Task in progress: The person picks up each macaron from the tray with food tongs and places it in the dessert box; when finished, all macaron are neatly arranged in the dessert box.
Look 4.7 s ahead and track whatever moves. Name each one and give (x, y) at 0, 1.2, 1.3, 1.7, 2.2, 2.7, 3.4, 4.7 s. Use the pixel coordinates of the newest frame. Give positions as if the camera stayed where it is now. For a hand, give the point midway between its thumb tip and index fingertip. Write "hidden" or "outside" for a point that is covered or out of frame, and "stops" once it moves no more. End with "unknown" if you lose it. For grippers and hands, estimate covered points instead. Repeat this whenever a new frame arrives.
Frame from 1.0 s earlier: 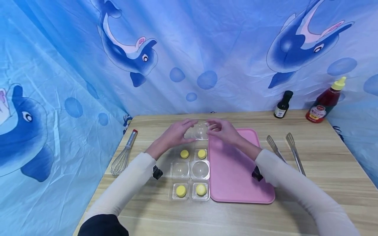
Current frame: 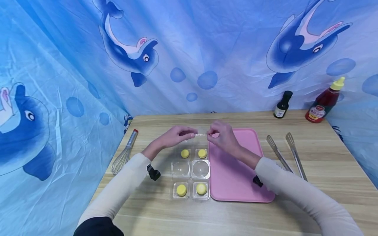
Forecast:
clear plastic dome lid: (201, 135) (201, 149) stops
left hand: (192, 134) (193, 149) (193, 149) (193, 148) (193, 150) (194, 150) (194, 149) (172, 130)
right hand: (206, 137) (203, 149) (203, 150) (203, 148) (203, 150) (203, 150) (203, 152) (190, 132)

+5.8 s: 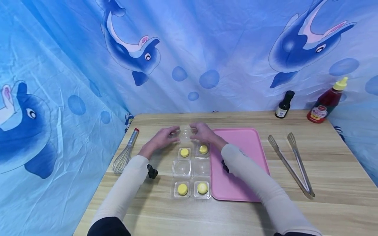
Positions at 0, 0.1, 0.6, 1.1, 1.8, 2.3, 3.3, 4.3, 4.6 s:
clear plastic dome lid: (185, 134) (186, 134) (186, 130) (188, 133) (186, 138) (184, 143) (184, 148) stops
left hand: (176, 133) (176, 132) (178, 130) (179, 131) (177, 137) (177, 144) (177, 148) stops
right hand: (187, 132) (186, 131) (188, 128) (190, 130) (187, 136) (182, 143) (182, 149) stops

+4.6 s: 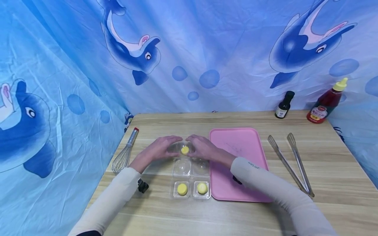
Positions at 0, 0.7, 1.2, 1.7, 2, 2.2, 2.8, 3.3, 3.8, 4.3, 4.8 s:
left hand: (177, 149) (178, 149) (178, 148) (180, 146) (187, 158) (189, 162) (190, 167) (191, 168) (190, 165) stops
right hand: (183, 149) (183, 149) (185, 147) (192, 144) (200, 154) (203, 159) (207, 167) (206, 167) (206, 166) (207, 163) (209, 161)

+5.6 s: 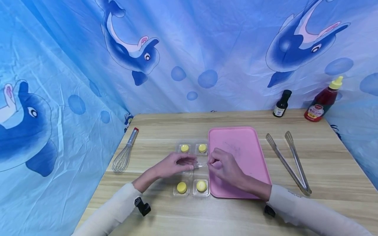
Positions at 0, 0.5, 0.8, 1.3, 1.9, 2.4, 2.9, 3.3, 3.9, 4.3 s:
clear plastic dome lid: (201, 165) (200, 172) (200, 182) stops
left hand: (192, 164) (191, 173) (191, 182) (192, 188) (193, 187) (193, 185) (176, 160) (169, 162) stops
right hand: (207, 168) (201, 175) (201, 183) (200, 189) (201, 189) (200, 184) (190, 166) (185, 167) (184, 170) (183, 164)

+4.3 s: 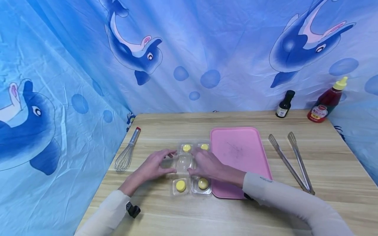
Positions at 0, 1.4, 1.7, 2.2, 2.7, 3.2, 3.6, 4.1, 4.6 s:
clear plastic dome lid: (184, 163) (186, 151) (184, 153) (181, 159) (179, 173) (179, 184) (179, 185) (181, 179) (183, 178)
clear box base with yellow macaron: (181, 186) (181, 186) (181, 186) (181, 186) (181, 186) (180, 186) (180, 186) (182, 180) (184, 178)
left hand: (173, 162) (176, 150) (175, 154) (174, 161) (173, 178) (173, 187) (174, 188) (176, 181) (176, 179)
right hand: (185, 164) (189, 154) (184, 155) (182, 159) (179, 175) (179, 184) (180, 187) (182, 182) (183, 181)

